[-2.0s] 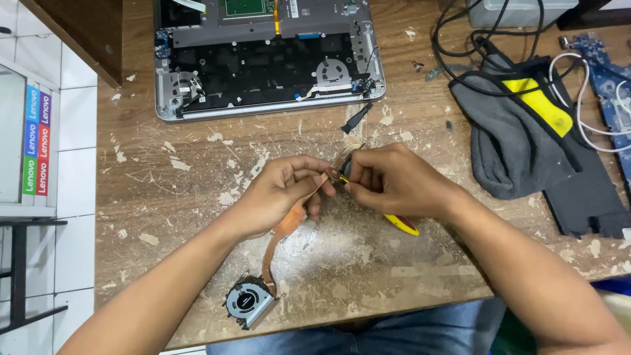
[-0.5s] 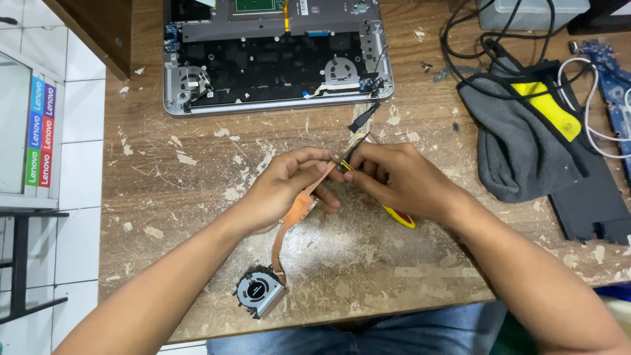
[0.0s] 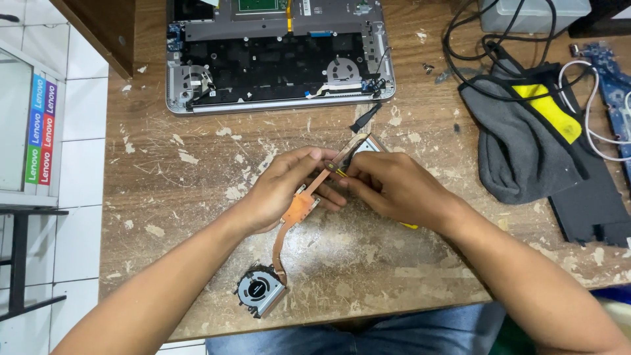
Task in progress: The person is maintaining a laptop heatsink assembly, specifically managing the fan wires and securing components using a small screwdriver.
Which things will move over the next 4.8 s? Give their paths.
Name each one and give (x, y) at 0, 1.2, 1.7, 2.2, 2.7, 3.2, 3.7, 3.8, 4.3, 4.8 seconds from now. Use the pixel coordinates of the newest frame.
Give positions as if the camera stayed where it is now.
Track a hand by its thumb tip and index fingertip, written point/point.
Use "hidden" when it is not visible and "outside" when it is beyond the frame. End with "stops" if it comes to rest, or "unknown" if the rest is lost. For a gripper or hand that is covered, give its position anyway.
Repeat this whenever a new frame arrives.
yellow utility knife: (377, 196) (370, 188) (371, 174) (367, 172) (372, 166) (371, 169) (367, 173) (356, 185) (375, 160) (374, 164)
left hand: (311, 151)/(342, 158) (324, 164)/(339, 155) (321, 160)/(337, 152) (307, 144)/(335, 149) (306, 142)/(337, 149) (303, 139)/(334, 144) (303, 139)/(336, 142) (304, 139)/(335, 143) (307, 141)/(332, 141) (306, 140)/(333, 139)
right hand: (348, 182)/(349, 182) (355, 194)/(347, 174) (362, 170)/(337, 159) (362, 171)/(336, 165) (370, 162)/(345, 157) (368, 162)/(346, 158) (362, 173)/(341, 170) (351, 181)/(332, 181) (368, 157)/(349, 152) (366, 158)/(350, 157)

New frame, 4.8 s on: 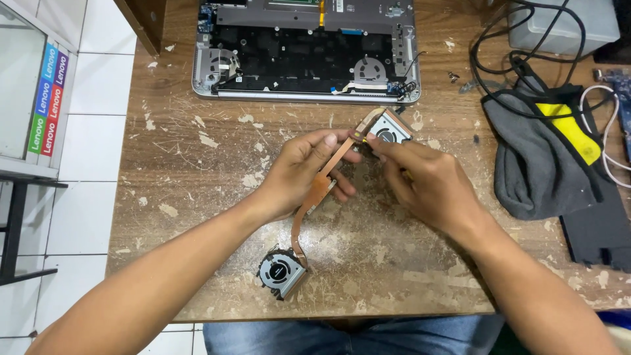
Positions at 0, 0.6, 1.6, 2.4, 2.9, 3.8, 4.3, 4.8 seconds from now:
copper heatsink assembly with two fans: (318, 189) (320, 191) (320, 191) (320, 191) (322, 189) (317, 191) (318, 193) (317, 202)
yellow utility knife: (394, 165) (391, 167) (394, 162) (385, 174) (392, 171) (385, 175) (378, 194) (410, 162)
left hand: (331, 134)/(355, 136) (336, 139)/(358, 136) (336, 139)/(358, 139) (338, 137)/(363, 138) (331, 132)/(361, 140) (320, 122)/(356, 136) (321, 125)/(357, 140) (353, 168)/(370, 160)
right hand: (387, 158)/(371, 156) (383, 166)/(363, 159) (391, 159)/(368, 150) (379, 173)/(359, 168) (383, 166)/(366, 160) (378, 173)/(361, 168) (368, 195)/(354, 191) (401, 162)/(394, 149)

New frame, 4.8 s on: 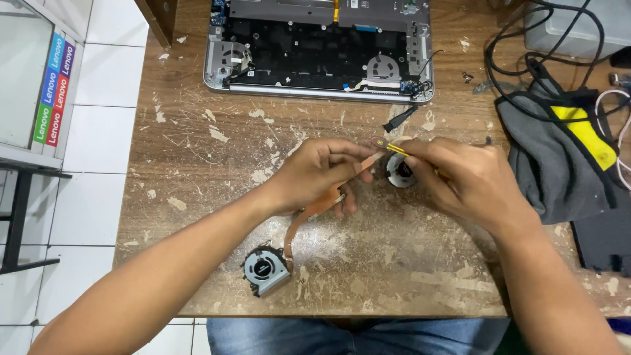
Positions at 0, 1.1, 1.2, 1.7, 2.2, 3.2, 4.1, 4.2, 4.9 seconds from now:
yellow utility knife: (420, 163) (425, 159) (425, 156) (409, 164) (406, 167) (393, 169) (403, 167) (410, 163) (399, 168)
left hand: (362, 167)/(379, 159) (356, 186)/(378, 179) (353, 184)/(379, 178) (358, 153)/(380, 182) (359, 150)/(375, 188) (364, 152)/(375, 198) (358, 147)/(374, 182) (357, 147)/(375, 183) (360, 147)/(374, 187)
right hand: (412, 162)/(405, 149) (410, 169)/(428, 155) (410, 166)/(427, 155) (391, 173)/(411, 161) (386, 180)/(405, 168) (372, 179)/(394, 169) (385, 178)/(405, 169) (393, 171)/(412, 164) (379, 179)/(400, 168)

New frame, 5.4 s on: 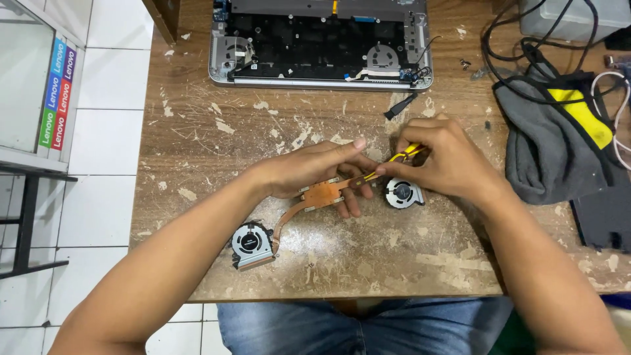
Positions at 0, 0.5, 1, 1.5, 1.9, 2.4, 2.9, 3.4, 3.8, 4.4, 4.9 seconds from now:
yellow utility knife: (395, 160) (397, 157) (400, 154) (397, 157) (415, 157) (392, 162) (379, 165) (384, 159) (395, 159) (380, 161) (396, 155)
right hand: (379, 173)/(398, 159) (383, 172)/(401, 158) (384, 168)/(404, 157) (381, 171)/(403, 163) (395, 173)/(418, 163) (375, 176)/(395, 165) (361, 180)/(384, 166) (369, 170)/(388, 160) (377, 172)/(399, 162) (365, 171)/(385, 158) (381, 168)/(404, 155)

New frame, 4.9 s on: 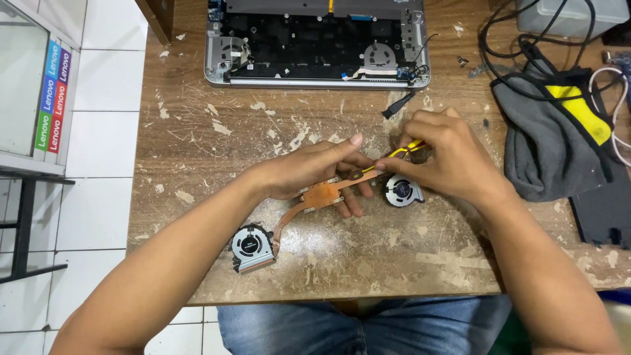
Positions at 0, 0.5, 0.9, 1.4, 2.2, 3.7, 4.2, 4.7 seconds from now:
copper heatsink assembly with two fans: (320, 195) (320, 196) (322, 194) (324, 194) (325, 194) (325, 194) (331, 192) (334, 192)
yellow utility knife: (394, 154) (378, 167) (382, 164) (384, 165) (379, 164) (380, 159) (388, 156) (392, 158)
right hand: (379, 167)/(402, 154) (364, 183)/(384, 167) (368, 178)/(388, 161) (369, 180)/(390, 163) (366, 177)/(388, 161) (368, 170)/(388, 159) (375, 168)/(397, 155) (378, 169)/(402, 158)

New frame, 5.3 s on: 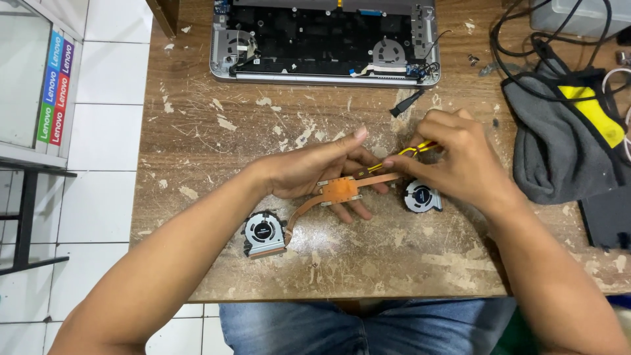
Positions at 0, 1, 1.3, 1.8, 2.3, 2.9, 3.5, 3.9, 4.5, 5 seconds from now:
yellow utility knife: (402, 154) (383, 162) (368, 168) (372, 165) (365, 170) (359, 175) (360, 177) (361, 172) (362, 182) (361, 181)
right hand: (386, 167)/(413, 155) (369, 175)/(392, 163) (354, 177)/(377, 167) (358, 174)/(384, 164) (351, 181)/(378, 168) (349, 187)/(369, 173) (348, 185)/(368, 173) (348, 184)/(372, 172) (352, 191)/(372, 178) (351, 193)/(371, 178)

